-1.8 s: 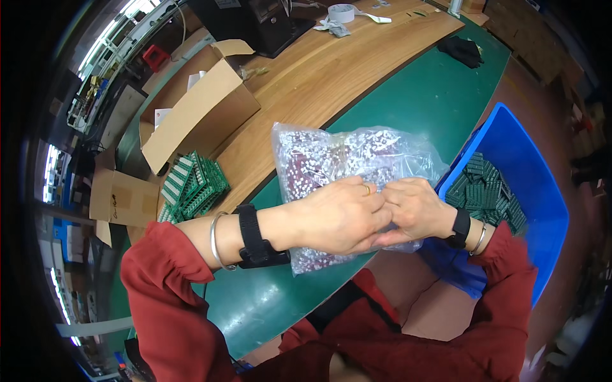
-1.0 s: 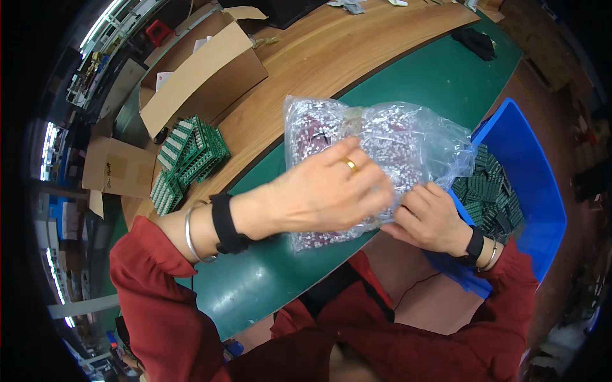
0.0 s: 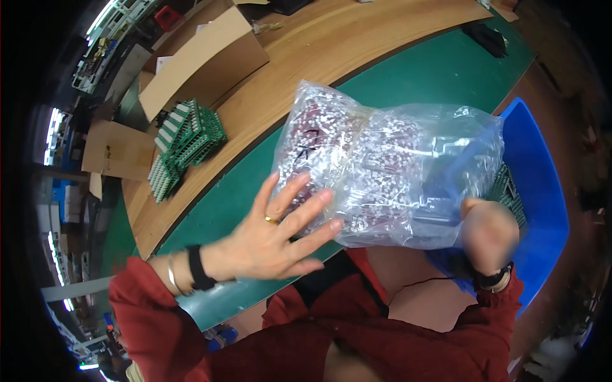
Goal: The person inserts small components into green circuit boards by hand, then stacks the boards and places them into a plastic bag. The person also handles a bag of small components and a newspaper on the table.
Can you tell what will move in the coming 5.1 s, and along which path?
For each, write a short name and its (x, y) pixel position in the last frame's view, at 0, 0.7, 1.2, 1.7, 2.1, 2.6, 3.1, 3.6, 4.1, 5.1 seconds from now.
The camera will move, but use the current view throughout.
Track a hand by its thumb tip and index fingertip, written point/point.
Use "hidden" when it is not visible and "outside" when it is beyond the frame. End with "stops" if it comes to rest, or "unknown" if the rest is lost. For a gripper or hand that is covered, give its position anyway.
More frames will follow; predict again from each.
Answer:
large clear plastic bag of component packets: (378, 172) (455, 119) (430, 135) (428, 90) (430, 86) (433, 71) (443, 66) (435, 73) (453, 78) (419, 81)
small clear zip bag of components: hidden hidden hidden hidden hidden hidden hidden (443, 106) (448, 101) (239, 260)
left hand: (315, 266)/(338, 226) (382, 81)/(417, 70) (414, 146)/(372, 102) (367, 28)/(380, 20) (353, 127)/(369, 115) (373, 105)/(397, 85) (441, 117)/(460, 85) (434, 107)/(426, 91) (449, 87)/(440, 91) (172, 267)/(184, 256)
right hand: (462, 236)/(481, 245) (358, 116)/(370, 113) (467, 130)/(484, 111) (474, 104)/(485, 96) (422, 115)/(425, 106) (443, 94)/(444, 85) (494, 87)/(487, 83) (489, 105)/(489, 95) (492, 112)/(489, 99) (253, 267)/(231, 219)

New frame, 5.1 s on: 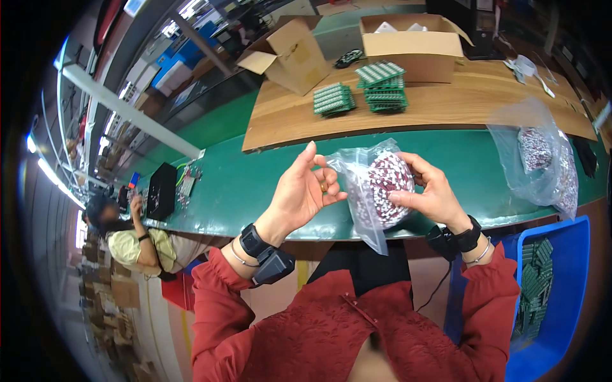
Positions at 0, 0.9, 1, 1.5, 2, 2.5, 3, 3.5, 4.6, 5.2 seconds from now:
small clear zip bag of components: (378, 189) (367, 164) (364, 167) (365, 173) (375, 167) (378, 164) (370, 169) (379, 175) (440, 158) (443, 162)
bunch of red wires with white connectors: (390, 185) (384, 158) (383, 159) (380, 161) (380, 158) (383, 157) (379, 157) (386, 170) (442, 158) (436, 161)
left hand: (320, 155)/(333, 156) (331, 181)/(346, 202) (339, 185)/(350, 201) (340, 201)/(345, 210) (362, 194)/(359, 203) (365, 200)/(359, 207) (347, 196)/(338, 193) (348, 200)/(339, 168) (427, 164)/(421, 154) (420, 161)/(421, 155)
right hand: (389, 199)/(392, 158) (365, 206)/(359, 190) (367, 210)/(360, 198) (336, 212)/(344, 199) (360, 201)/(363, 207) (380, 193)/(385, 194) (384, 176)/(390, 179) (414, 147)/(424, 149) (472, 137)/(470, 139) (492, 131)/(488, 138)

